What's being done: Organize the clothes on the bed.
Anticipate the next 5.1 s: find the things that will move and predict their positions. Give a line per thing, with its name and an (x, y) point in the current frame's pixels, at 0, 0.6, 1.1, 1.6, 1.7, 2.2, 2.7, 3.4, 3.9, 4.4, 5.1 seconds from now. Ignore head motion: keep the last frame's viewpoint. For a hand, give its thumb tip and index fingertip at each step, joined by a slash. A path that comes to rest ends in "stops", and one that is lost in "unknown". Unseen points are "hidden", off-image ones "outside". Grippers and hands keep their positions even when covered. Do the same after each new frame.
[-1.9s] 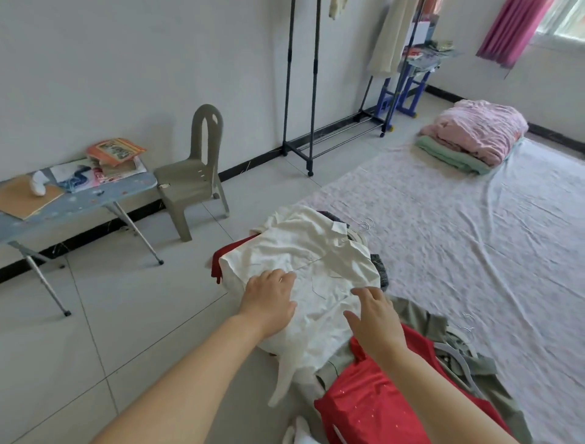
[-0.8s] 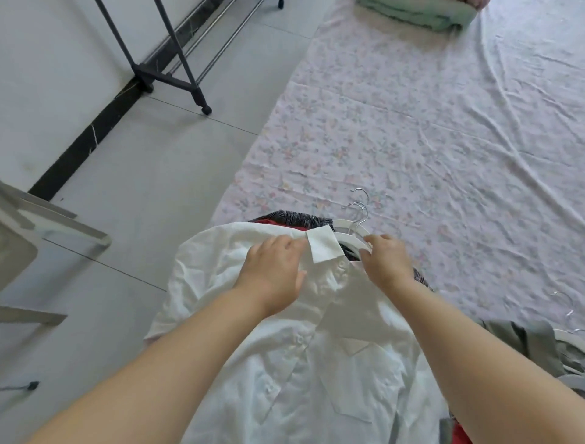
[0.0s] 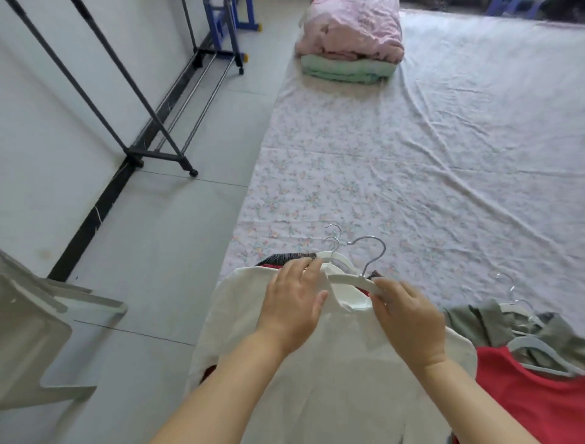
white button-up shirt on hanger: (338, 375) outside hidden hidden hidden hidden hidden outside outside outside outside
left hand: (325, 284)/(319, 248) outside unknown

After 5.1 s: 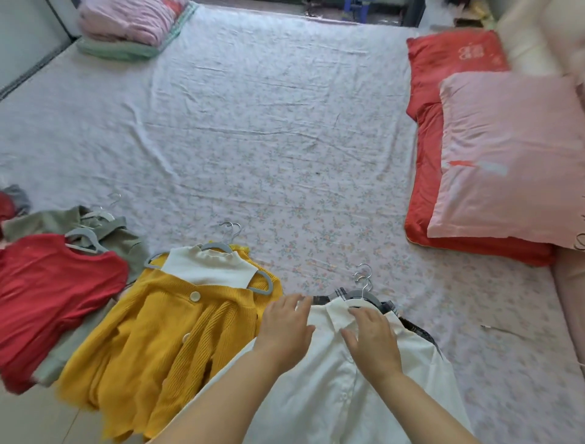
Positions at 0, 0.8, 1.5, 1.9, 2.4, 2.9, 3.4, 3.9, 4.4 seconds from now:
dark red ribbed sweater on hanger: (5, 206) (5, 206) (5, 206) (5, 206) (5, 206) (5, 206) outside outside outside
left hand: (315, 316)/(313, 286) outside outside outside outside outside outside outside outside
right hand: (341, 322)/(348, 304) outside outside outside outside outside outside outside outside

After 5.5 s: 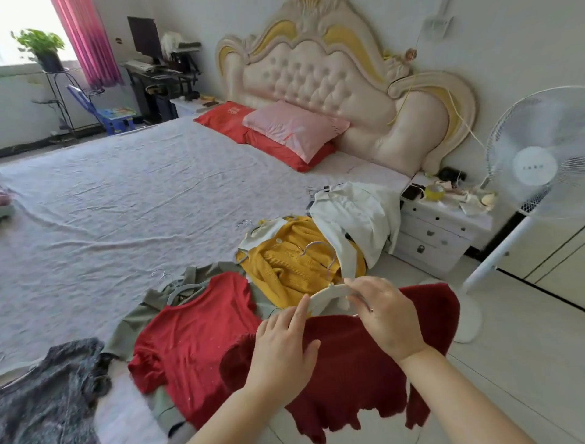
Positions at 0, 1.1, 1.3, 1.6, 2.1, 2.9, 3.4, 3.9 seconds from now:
dark red ribbed sweater on hanger: (343, 366) (312, 259) (305, 262) (299, 277) (304, 280) (315, 257) stops
left hand: (318, 335)/(305, 286) (285, 198)/(273, 186) (270, 206)/(258, 197) (261, 224)/(249, 218) (256, 227)/(244, 224) (211, 270)/(192, 267) (90, 405)/(62, 404) outside
right hand: (349, 300)/(349, 281) (293, 190)/(289, 183) (278, 199)/(273, 192) (265, 213)/(261, 213) (263, 224)/(257, 223) (233, 256)/(222, 249) (148, 348)/(131, 340) (15, 396)/(2, 391)

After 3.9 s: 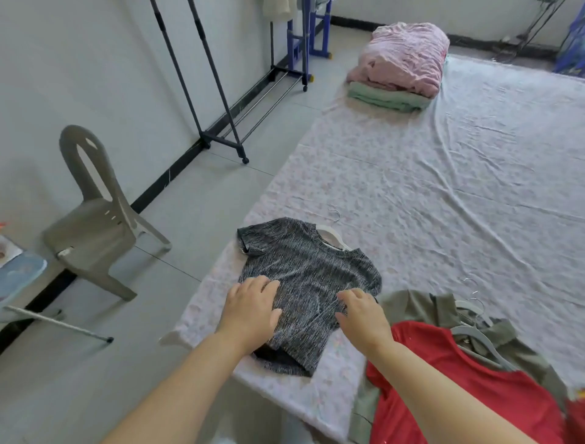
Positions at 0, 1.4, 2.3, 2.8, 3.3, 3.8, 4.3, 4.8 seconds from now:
grey marled T-shirt on hanger: (302, 284) (304, 268) outside outside outside (480, 406) (453, 387) (463, 363)
left hand: (282, 303)/(279, 273) (297, 246)/(299, 226) (423, 365)/(425, 322) outside (480, 419)/(476, 373) (466, 346)/(462, 318) (448, 339)/(444, 315) (454, 312)/(447, 288)
right hand: (337, 308)/(335, 289) (336, 237)/(336, 233) (512, 430)/(546, 414) outside (567, 442)/(563, 422) (513, 354)/(511, 346) (482, 346)/(486, 336) (492, 313)/(492, 304)

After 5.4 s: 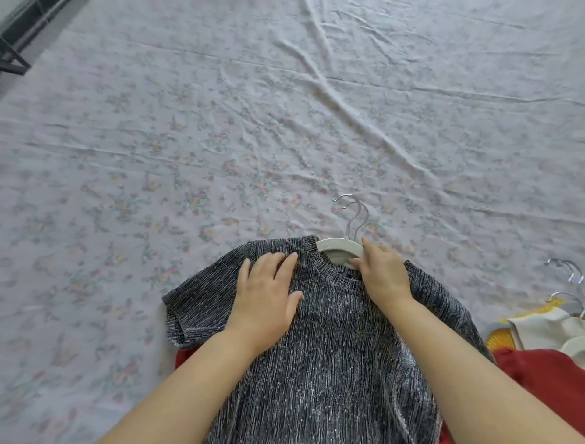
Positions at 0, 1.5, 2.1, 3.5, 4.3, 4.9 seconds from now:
grey marled T-shirt on hanger: (324, 357) hidden hidden outside outside hidden
red T-shirt and olive shirt on hangers: (186, 357) hidden hidden outside hidden hidden

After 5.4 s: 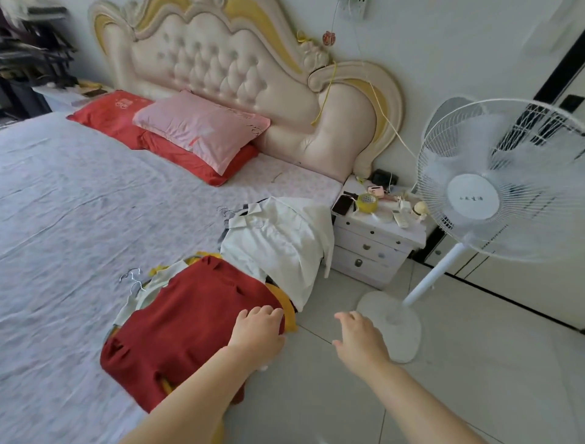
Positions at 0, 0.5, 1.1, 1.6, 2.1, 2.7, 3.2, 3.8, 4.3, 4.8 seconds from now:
white button-up shirt on hanger: (283, 243) (283, 243) (283, 243) (283, 243) (283, 243) (270, 240) (270, 239) (274, 232) (280, 214) (299, 203)
black and white plaid shirt on hanger: (229, 229) (229, 229) (229, 229) (229, 229) (229, 229) (244, 217) (244, 218) (249, 207) (257, 186) (289, 173)
left hand: (286, 327)/(283, 306) (299, 237)/(290, 227) (262, 198)/(253, 194) (238, 206)/(230, 203) (236, 215)/(228, 212) (235, 217)/(227, 214) (235, 217)/(225, 215) (242, 211)/(230, 207) (249, 192)/(240, 186) (278, 181)/(268, 171)
right hand: (333, 333)/(334, 307) (329, 230)/(326, 220) (286, 193)/(280, 191) (243, 202)/(243, 200) (239, 217)/(236, 213) (239, 219)/(234, 211) (239, 218)/(233, 215) (245, 205)/(240, 199) (254, 185)/(248, 176) (284, 174)/(278, 160)

